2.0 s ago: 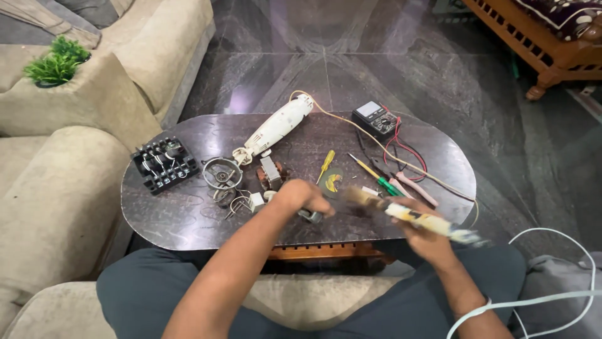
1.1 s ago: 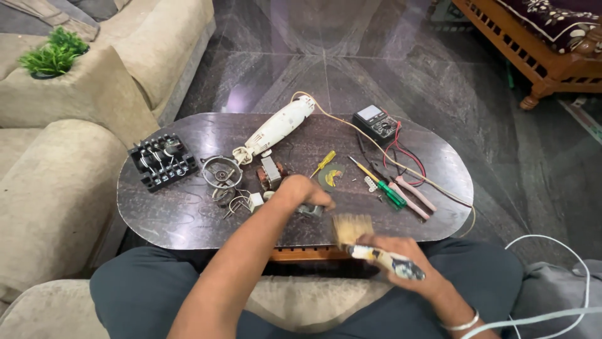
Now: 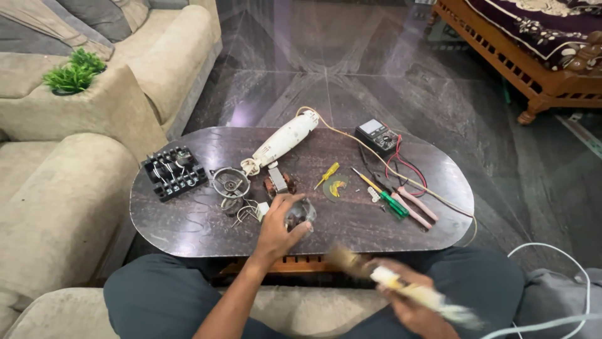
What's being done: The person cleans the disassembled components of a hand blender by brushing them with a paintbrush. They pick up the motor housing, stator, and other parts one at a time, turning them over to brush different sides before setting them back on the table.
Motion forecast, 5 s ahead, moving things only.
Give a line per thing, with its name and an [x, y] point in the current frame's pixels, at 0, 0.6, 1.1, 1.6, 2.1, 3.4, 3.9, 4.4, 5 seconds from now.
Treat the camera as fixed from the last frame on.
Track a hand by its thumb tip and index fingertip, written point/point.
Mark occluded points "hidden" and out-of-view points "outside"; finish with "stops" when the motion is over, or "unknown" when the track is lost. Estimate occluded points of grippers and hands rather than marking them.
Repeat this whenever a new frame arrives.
wide paintbrush with worn cream handle: [386, 277] [333, 253] [324, 301] [328, 280] [337, 254] [418, 195] [399, 206] [373, 208] [403, 198]
silver metal motor housing cover: [300, 216] [292, 215] [293, 217] [298, 221] [296, 218] [325, 192] [311, 187] [308, 183] [311, 192]
left hand: [310, 225]/[302, 196] [302, 221]/[294, 195] [301, 222]/[294, 198] [305, 226]/[299, 201] [305, 224]/[299, 200] [318, 189]/[320, 176] [299, 180]/[302, 172] [287, 178]/[306, 173] [289, 183]/[318, 174]
right hand: [382, 286]/[376, 268] [334, 266]/[329, 247] [338, 302]/[332, 294] [340, 286]/[329, 269] [343, 263]/[345, 252] [396, 200]/[414, 189] [378, 211]/[395, 197] [367, 213]/[380, 199] [389, 198]/[406, 188]

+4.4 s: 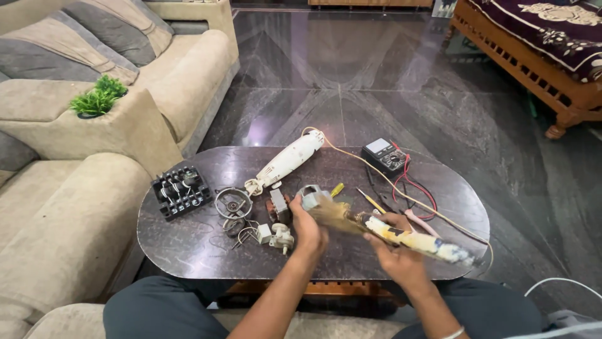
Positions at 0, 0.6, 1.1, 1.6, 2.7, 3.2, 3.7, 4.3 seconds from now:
wide paintbrush with worn cream handle: [378, 229] [409, 220] [431, 208] [433, 213] [376, 230] [356, 219] [350, 219] [354, 238]
silver metal motor housing cover: [313, 200] [314, 210] [316, 215] [315, 211] [337, 235] [337, 244] hidden hidden
left hand: [293, 195]/[312, 189] [293, 201]/[323, 191] [305, 209]/[326, 191] [307, 208]/[320, 189] [338, 218]/[337, 205] [343, 214]/[341, 194] [339, 213]/[334, 192] [348, 226]/[345, 198]
right hand: [372, 234]/[386, 220] [395, 219]/[413, 210] [413, 212]/[435, 200] [412, 216]/[432, 204] [380, 237]/[369, 223] [365, 244]/[347, 220] [364, 245]/[345, 222] [352, 249]/[343, 242]

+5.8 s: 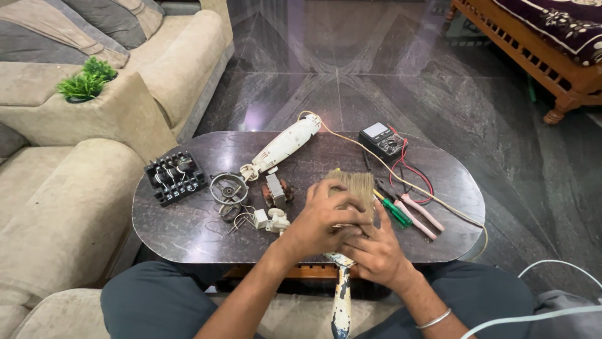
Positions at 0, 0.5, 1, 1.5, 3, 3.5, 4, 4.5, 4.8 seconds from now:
wide paintbrush with worn cream handle: [345, 247] [345, 248] [349, 235] [345, 248] [347, 236] [342, 248] [341, 247] [336, 254] [338, 253]
left hand: [357, 235]/[367, 222] [356, 235]/[365, 229] [346, 215]/[352, 210] [358, 236]/[366, 224] [347, 216]/[344, 217] [358, 230]/[367, 219] [362, 217]/[358, 217] [371, 230]/[375, 222] [369, 195]/[368, 203]
right hand: [349, 253]/[339, 246] [351, 253]/[341, 246] [355, 249]/[333, 240] [351, 257]/[337, 248] [352, 248]/[333, 242] [346, 253]/[329, 246] [348, 252]/[336, 245] [345, 261]/[325, 252] [349, 257]/[328, 249]

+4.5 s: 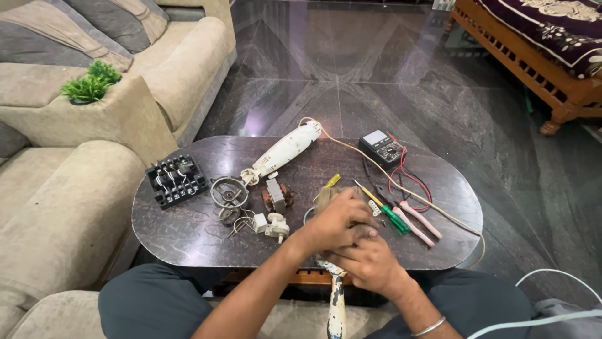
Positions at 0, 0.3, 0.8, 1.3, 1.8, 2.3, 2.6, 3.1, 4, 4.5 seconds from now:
wide paintbrush with worn cream handle: [337, 259] [338, 259] [348, 242] [349, 248] [348, 254] [350, 251] [353, 242] [465, 180] [442, 196] [426, 197]
silver metal motor housing cover: [310, 216] [310, 216] [310, 216] [310, 216] [310, 216] [310, 216] [318, 219] [328, 223] [325, 228] [313, 216]
left hand: [372, 235]/[375, 228] [369, 201]/[368, 209] [352, 233]/[353, 222] [355, 253]/[362, 234] [361, 232]/[362, 230] [365, 240]/[356, 227] [343, 205]/[342, 205] [334, 245]/[328, 215] [342, 250]/[318, 208] [309, 211]/[315, 200]
right hand: [345, 266]/[325, 257] [349, 262]/[328, 254] [357, 250]/[338, 246] [356, 252]/[347, 244] [357, 253]/[343, 246] [362, 249]/[349, 241] [368, 246]/[346, 235] [461, 179]/[466, 170] [447, 197]/[441, 195] [341, 202]/[354, 184]

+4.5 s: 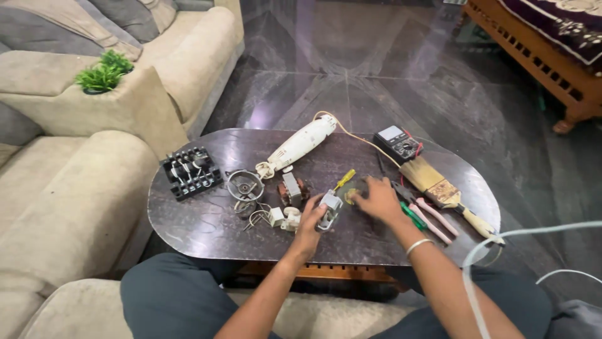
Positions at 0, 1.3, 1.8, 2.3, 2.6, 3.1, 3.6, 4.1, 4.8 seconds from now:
silver metal motor housing cover: [328, 211] [342, 228] [345, 231] [344, 234] [347, 238] [336, 227] [341, 231] [336, 225] [337, 231]
dark green and yellow sandpaper disc: [354, 194] [375, 223] [365, 231] [359, 232] [356, 232] [356, 234] [358, 227] [345, 238] [354, 231]
left hand: [324, 205]/[328, 194] [335, 236]/[342, 211] [352, 253]/[341, 206] [352, 256]/[347, 210] [354, 256]/[345, 214] [349, 245]/[335, 207] [350, 246]/[336, 208] [352, 241]/[334, 205] [349, 247]/[336, 209]
right hand: [352, 197]/[365, 180] [381, 204]/[378, 207] [366, 210]/[367, 214] [357, 218]/[368, 215] [354, 212]/[367, 210] [351, 221]/[363, 218] [357, 216]/[371, 213] [343, 224]/[356, 219] [352, 216]/[367, 209]

